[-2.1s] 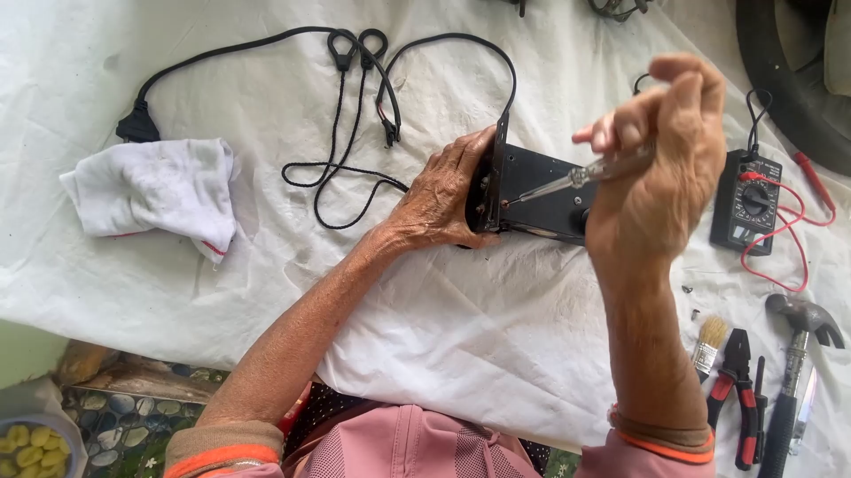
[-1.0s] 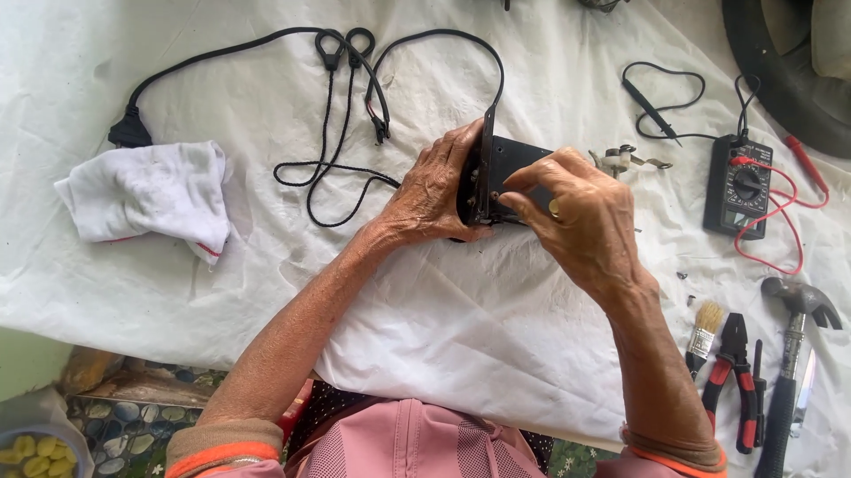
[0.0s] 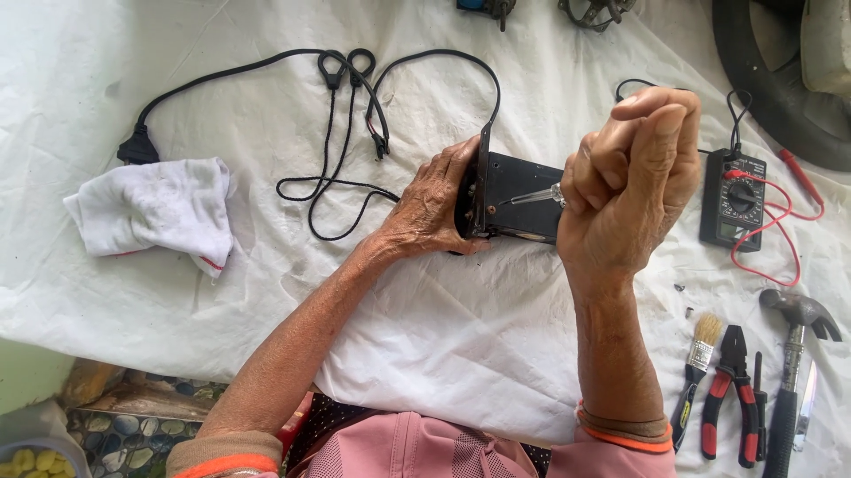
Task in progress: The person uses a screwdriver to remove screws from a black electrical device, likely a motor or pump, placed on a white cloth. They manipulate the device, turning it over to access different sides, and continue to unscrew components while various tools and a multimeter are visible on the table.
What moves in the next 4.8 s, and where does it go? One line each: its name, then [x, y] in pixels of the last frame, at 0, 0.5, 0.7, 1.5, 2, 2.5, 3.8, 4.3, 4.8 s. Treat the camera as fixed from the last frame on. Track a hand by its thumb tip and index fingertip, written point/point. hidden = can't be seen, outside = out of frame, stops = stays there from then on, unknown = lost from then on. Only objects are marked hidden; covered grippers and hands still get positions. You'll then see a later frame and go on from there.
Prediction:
clear-handled tester screwdriver: [556, 193] [551, 191] [549, 191] [555, 177] [552, 183] [539, 194] [534, 202] [511, 196] [507, 204]
black motor device with cord: [524, 198] [522, 197] [521, 196] [526, 199] [524, 199] [519, 195] [519, 194] [507, 194] [504, 196]
right hand: [680, 117]/[627, 127] [655, 107]/[616, 122] [651, 104]/[613, 120] [591, 134]/[586, 116] [597, 140]/[593, 129] [584, 172]/[574, 167] [604, 159]/[596, 167] [550, 177]/[572, 188] [576, 143]/[548, 140]

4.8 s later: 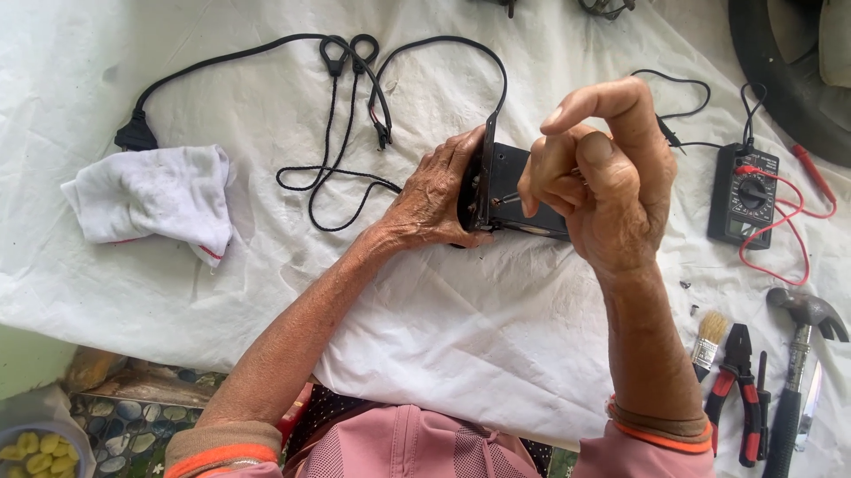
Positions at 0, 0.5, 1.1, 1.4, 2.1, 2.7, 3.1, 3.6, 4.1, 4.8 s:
clear-handled tester screwdriver: [513, 197] [553, 196] [554, 176] [540, 191] [538, 184] [537, 192] [636, 251] [623, 234] [602, 208] [557, 196]
black motor device with cord: [509, 189] [526, 192] [536, 193] [522, 191] [532, 196] [537, 195] [517, 180] [509, 179] [540, 195] [528, 192]
right hand: [588, 133]/[558, 130] [665, 122]/[643, 130] [590, 109]/[565, 106] [622, 125]/[618, 100] [597, 105]/[549, 89] [597, 137]/[568, 153] [506, 204]/[509, 191] [499, 204]/[502, 200] [704, 128]/[652, 137] [685, 129]/[625, 150]

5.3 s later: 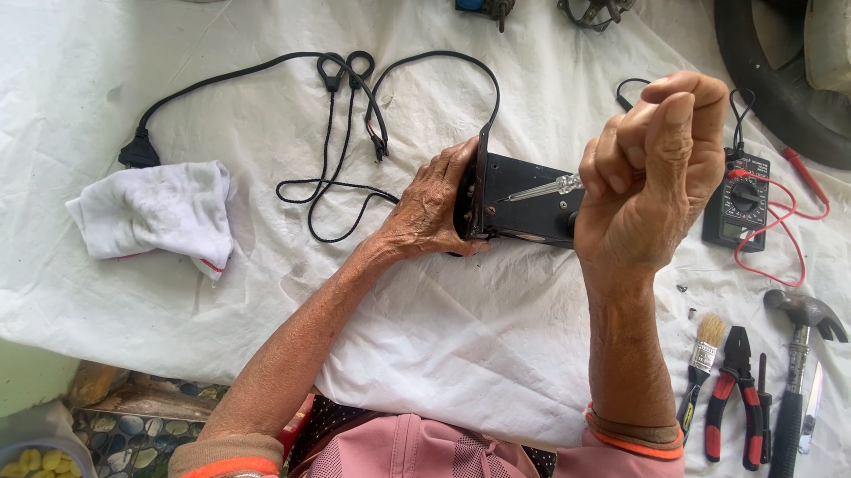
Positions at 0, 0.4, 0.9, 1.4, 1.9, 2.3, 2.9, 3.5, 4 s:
clear-handled tester screwdriver: [564, 185] [561, 189] [529, 209] [508, 198] [629, 246] [623, 245] [615, 243] [614, 243] [622, 240]
black motor device with cord: [529, 200] [528, 200] [520, 196] [512, 199] [506, 191] [497, 185] stops
right hand: [687, 102]/[657, 111] [667, 107]/[649, 107] [632, 179]/[595, 174] [574, 147]/[556, 189] [495, 209]/[503, 201] [491, 211]/[495, 206] [493, 212]/[495, 204] [498, 216]/[492, 205] [505, 211]/[501, 199]

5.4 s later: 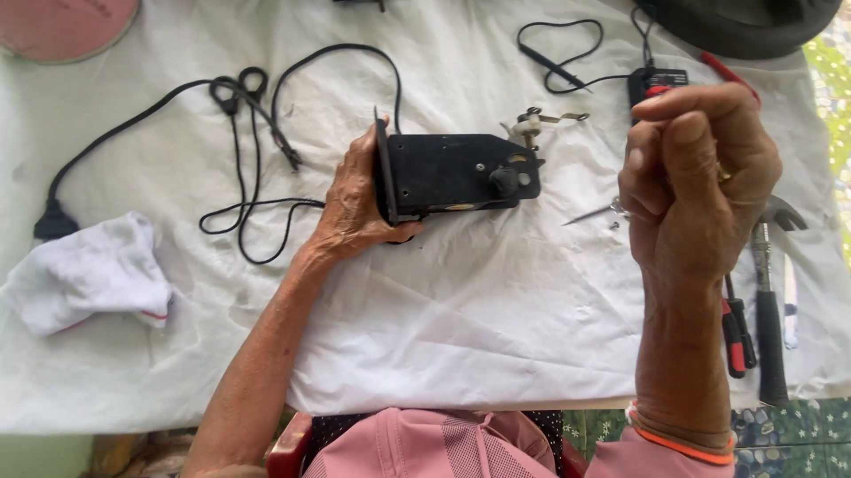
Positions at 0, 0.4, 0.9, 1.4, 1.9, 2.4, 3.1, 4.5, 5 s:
clear-handled tester screwdriver: [614, 206] [468, 167] [558, 184] [568, 180] [567, 162] [571, 174] hidden [636, 178] [565, 163]
black motor device with cord: [452, 173] [446, 172] [423, 173] [433, 171] [436, 171] [434, 171] [455, 168] [452, 171] [434, 175]
left hand: [416, 226]/[380, 119] [418, 229]/[378, 122] [417, 229]/[376, 120] [418, 232]/[377, 123] [424, 235]/[378, 122] [424, 235]/[378, 121] [423, 238]/[376, 119] [413, 244]/[373, 114] [373, 211]/[380, 122]
right hand: [689, 120]/[651, 116] [531, 68]/[498, 73] [429, 214]/[415, 129] [429, 197]/[416, 130] [440, 197]/[422, 144] [440, 201]/[423, 148] [541, 151]/[540, 148] [491, 148]/[487, 124] [442, 168]/[432, 126]

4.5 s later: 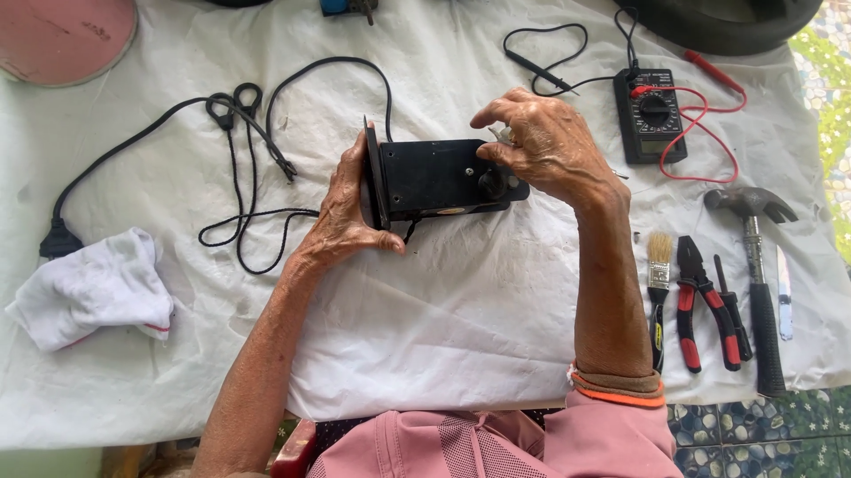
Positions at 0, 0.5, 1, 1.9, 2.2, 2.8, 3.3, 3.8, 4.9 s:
clear-handled tester screwdriver: [621, 177] [549, 165] [449, 149] [522, 124] [518, 125] hidden hidden [513, 124] [516, 173]
black motor device with cord: [443, 177] [427, 181] [435, 179] [426, 180] [424, 179] [424, 177] [422, 177] [422, 177] [414, 186]
left hand: [408, 250]/[365, 125] [366, 219]/[371, 132] [406, 243]/[369, 127] [346, 157]/[342, 133] [359, 166]/[356, 142] [360, 169]/[359, 159] [353, 170]/[359, 162] [350, 164]/[346, 134] [326, 153]/[350, 137]
right hand: [480, 153]/[475, 130] [433, 174]/[421, 134] [488, 39]/[458, 39] [429, 211]/[411, 144] [425, 200]/[416, 147] [426, 201]/[413, 145] [427, 201]/[412, 145] [425, 198]/[413, 146] [420, 230]/[390, 140]

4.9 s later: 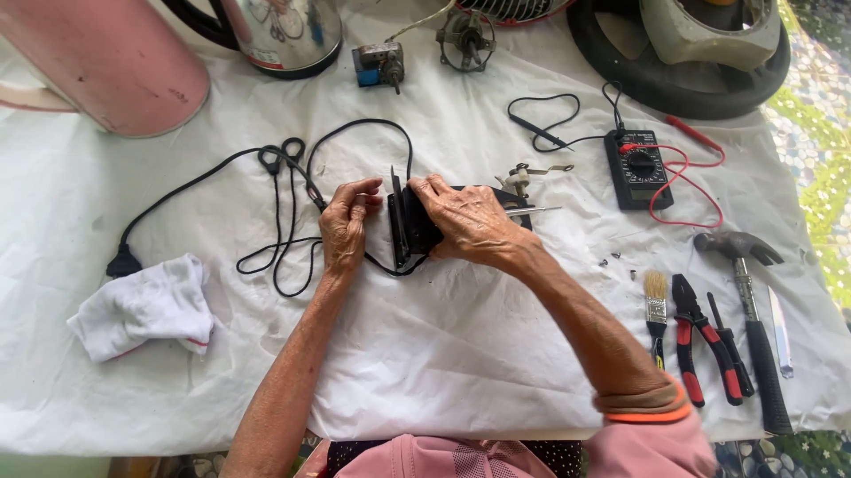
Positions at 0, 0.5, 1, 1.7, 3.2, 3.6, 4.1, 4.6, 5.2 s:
clear-handled tester screwdriver: [521, 211] [520, 204] [526, 246] [580, 251] [573, 261] [565, 259] [541, 310] [541, 300] [510, 287]
black motor device with cord: [432, 223] [444, 206] [440, 205] [454, 206] [457, 196] stops
left hand: [358, 193]/[379, 180] [350, 184]/[366, 173] [376, 196]/[389, 193] [374, 197]/[383, 190] [404, 208]/[410, 203] [416, 222]/[417, 206] [447, 262]/[430, 203] [447, 263]/[437, 205] [447, 262]/[438, 204]
right hand: [437, 260]/[414, 183] [471, 237]/[395, 211] [427, 263]/[422, 241] [487, 254]/[477, 252] [642, 198]/[608, 190] [555, 253]/[564, 234] [544, 313]/[545, 302] [536, 304]/[540, 291] [516, 290]/[509, 284]

